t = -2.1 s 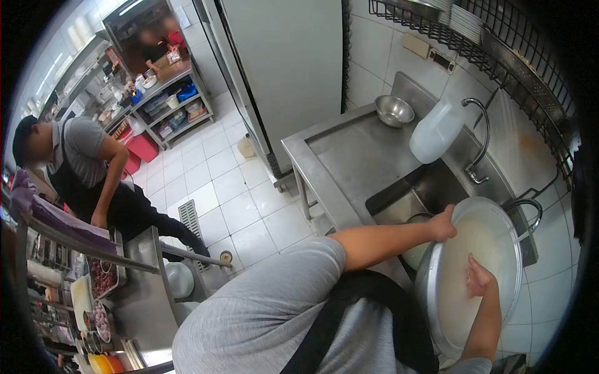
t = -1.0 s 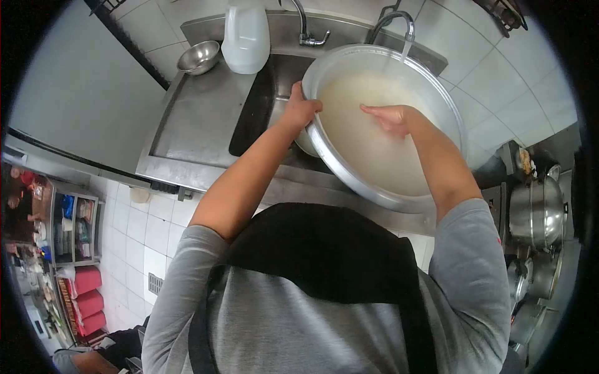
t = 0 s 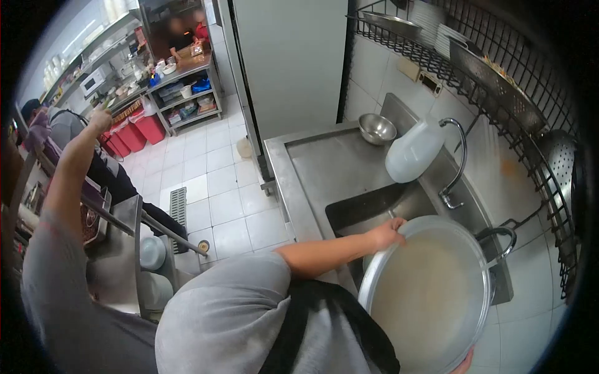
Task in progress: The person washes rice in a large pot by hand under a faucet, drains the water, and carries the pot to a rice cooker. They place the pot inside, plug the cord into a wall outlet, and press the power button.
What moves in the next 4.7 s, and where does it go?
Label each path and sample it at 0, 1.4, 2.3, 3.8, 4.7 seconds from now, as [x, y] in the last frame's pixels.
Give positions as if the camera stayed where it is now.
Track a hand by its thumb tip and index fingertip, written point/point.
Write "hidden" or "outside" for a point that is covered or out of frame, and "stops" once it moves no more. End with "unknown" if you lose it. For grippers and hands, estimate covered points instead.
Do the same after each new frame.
large metal rice pot: [427, 295] [306, 202] [290, 190] [198, 127] [184, 88]
left hand: [404, 245]/[410, 231] [223, 188]/[228, 174] [220, 176]/[221, 166] [164, 124]/[167, 119] [155, 99]/[155, 97]
right hand: [471, 339]/[462, 336] [458, 233]/[455, 225] [427, 241]/[418, 246] [249, 122]/[254, 116] [213, 75]/[215, 73]

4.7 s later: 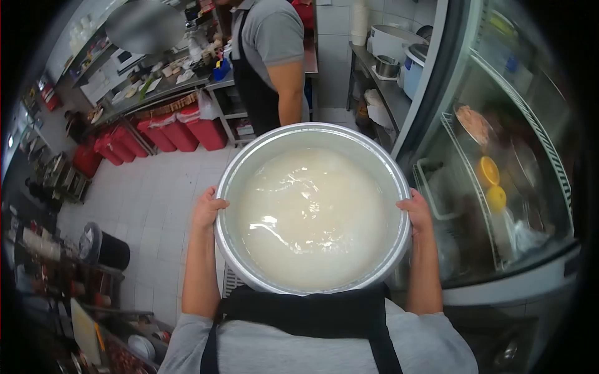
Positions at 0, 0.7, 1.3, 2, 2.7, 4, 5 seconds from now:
large metal rice pot: [314, 209] [318, 145] [312, 90] [348, 32] [382, 23] [402, 43] [404, 44]
left hand: [224, 204]/[223, 186] [244, 148]/[244, 138] [261, 82]/[263, 78] [308, 13]/[312, 13] [359, 3]/[360, 4] [380, 19]/[383, 22] [377, 23]/[376, 26]
right hand: [398, 205]/[397, 190] [386, 143]/[385, 135] [367, 95]/[370, 92] [394, 25]/[393, 25] [400, 13]/[400, 15] [420, 43]/[424, 48] [422, 43]/[429, 48]

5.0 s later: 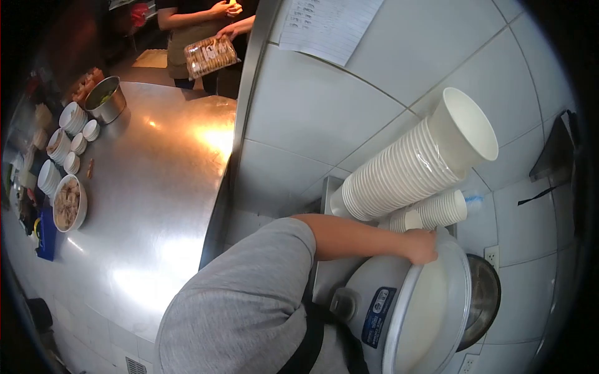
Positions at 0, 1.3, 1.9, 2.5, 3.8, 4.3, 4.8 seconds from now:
large metal rice pot: [431, 304] [424, 333] stops
left hand: [433, 256]/[427, 236] [234, 237]/[238, 214] [236, 240]/[242, 217] [237, 243]/[239, 222] [229, 235]/[237, 224] [231, 232]/[231, 225] [196, 171]/[170, 136]
right hand: [441, 366]/[440, 368] [375, 335]/[409, 319] [376, 340]/[407, 324] [375, 331]/[386, 324] outside [480, 334]/[492, 332] [485, 318]/[486, 315]

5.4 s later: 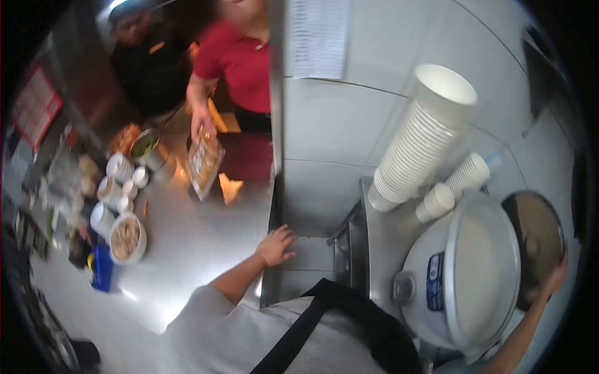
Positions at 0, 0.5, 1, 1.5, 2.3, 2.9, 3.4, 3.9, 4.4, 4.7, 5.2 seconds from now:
round steel lid with white handle: [535, 248] [515, 261] [512, 270] [500, 282] [488, 278] [484, 273] stops
right hand: [561, 256]/[567, 244] [509, 295]/[524, 271] [489, 301]/[505, 276] [472, 318]/[491, 291] [520, 282]/[531, 268] [517, 267]/[526, 251] [519, 265]/[526, 252] stops

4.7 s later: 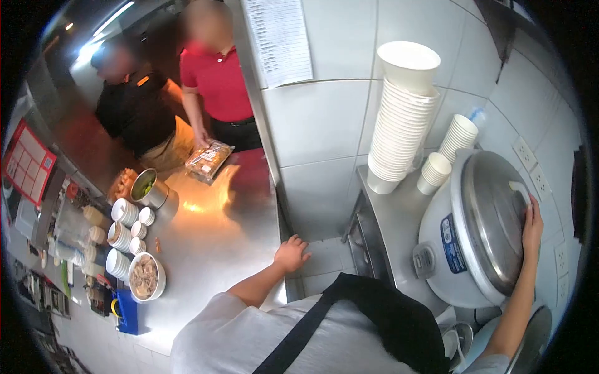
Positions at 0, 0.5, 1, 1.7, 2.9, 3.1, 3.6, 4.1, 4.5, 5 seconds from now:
left hand: [309, 255]/[305, 245] [310, 254]/[306, 244] [310, 254]/[305, 244] [300, 253]/[305, 247] [184, 139]/[145, 144] [255, 173]/[238, 150] [306, 259]/[305, 245] [306, 252]/[300, 245] stops

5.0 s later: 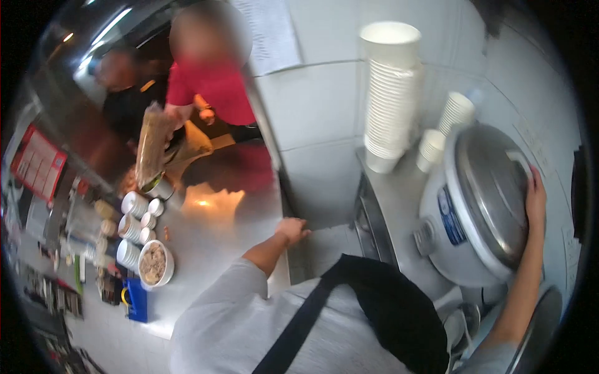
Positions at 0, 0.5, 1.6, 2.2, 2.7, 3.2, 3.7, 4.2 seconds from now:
left hand: [308, 231]/[302, 225] [305, 231]/[302, 223] [306, 232]/[301, 225] [305, 232]/[302, 223] [351, 184]/[353, 174] unknown

